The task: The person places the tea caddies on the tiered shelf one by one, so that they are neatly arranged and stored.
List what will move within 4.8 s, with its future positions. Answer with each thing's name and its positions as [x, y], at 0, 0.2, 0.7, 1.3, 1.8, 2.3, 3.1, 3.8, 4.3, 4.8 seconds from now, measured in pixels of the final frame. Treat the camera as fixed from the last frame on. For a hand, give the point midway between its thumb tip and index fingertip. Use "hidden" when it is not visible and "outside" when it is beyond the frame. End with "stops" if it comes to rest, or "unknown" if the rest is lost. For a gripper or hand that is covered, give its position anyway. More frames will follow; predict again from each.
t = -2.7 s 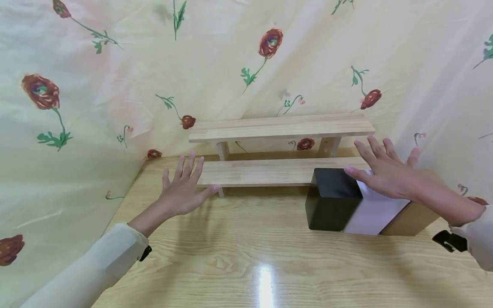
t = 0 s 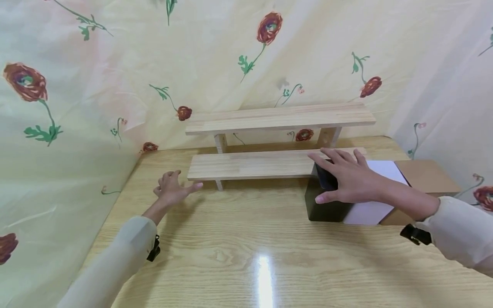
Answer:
black tea caddy: [330, 192] [330, 192] [330, 192] [330, 191] [330, 191] [324, 186] [307, 182] [289, 177] [275, 173] [268, 167]
right hand: [318, 176] [319, 178] [323, 181] [323, 182] [323, 182] [317, 176] [296, 172] [275, 168] [262, 163] [253, 154]

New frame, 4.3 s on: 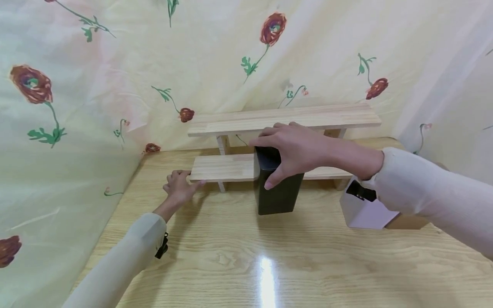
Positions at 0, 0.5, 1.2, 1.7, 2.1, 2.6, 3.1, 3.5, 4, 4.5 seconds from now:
black tea caddy: [278, 177] [270, 172] [257, 153] [250, 151] [239, 148] [234, 148] stops
right hand: [265, 167] [256, 158] [243, 142] [237, 141] [226, 138] [222, 137] [221, 137] [218, 133] [226, 132] [277, 148]

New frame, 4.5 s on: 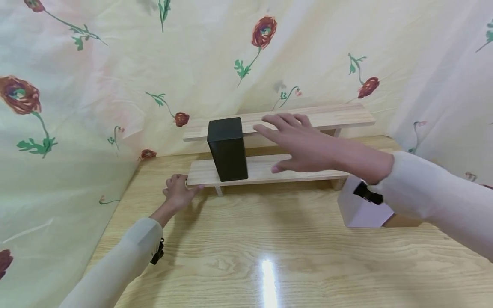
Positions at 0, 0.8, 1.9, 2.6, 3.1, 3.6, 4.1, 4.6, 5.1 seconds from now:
white tea caddy: [367, 198] [367, 198] [367, 198] [370, 190] [361, 188] [349, 185] [333, 180] [324, 171] [312, 162]
right hand: [271, 151] [337, 160] [374, 175] [374, 182] [362, 180] [350, 176] [333, 172] [321, 163] [310, 149]

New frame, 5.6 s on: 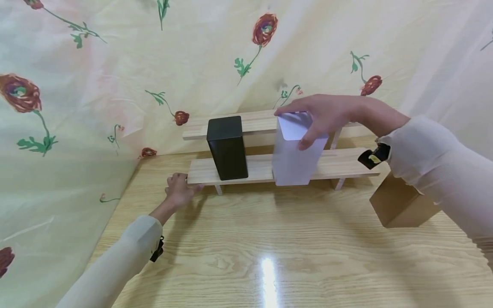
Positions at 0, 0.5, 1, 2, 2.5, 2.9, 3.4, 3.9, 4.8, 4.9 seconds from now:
white tea caddy: [297, 148] [286, 140] [282, 144] stops
gold tea caddy: [405, 198] [405, 198] [405, 198] [405, 198] [405, 198] [405, 198] [405, 198] [405, 198] [405, 198] [409, 188]
right hand: [295, 130] [282, 122] [277, 128] [280, 125] [298, 129] [327, 140] [369, 160] [407, 172] [408, 183] [408, 183]

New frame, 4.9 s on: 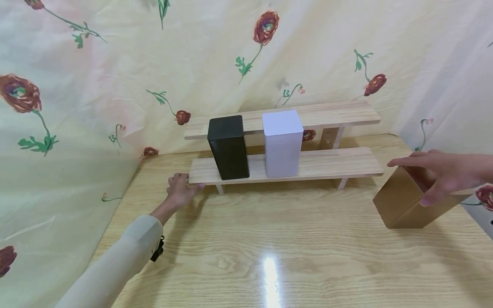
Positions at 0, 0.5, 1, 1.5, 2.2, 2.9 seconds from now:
gold tea caddy: [417, 195] [411, 197] [394, 186] [377, 163] [352, 145] [344, 142]
right hand: [413, 184] [410, 183] [396, 171] [380, 150] [353, 129] [337, 124]

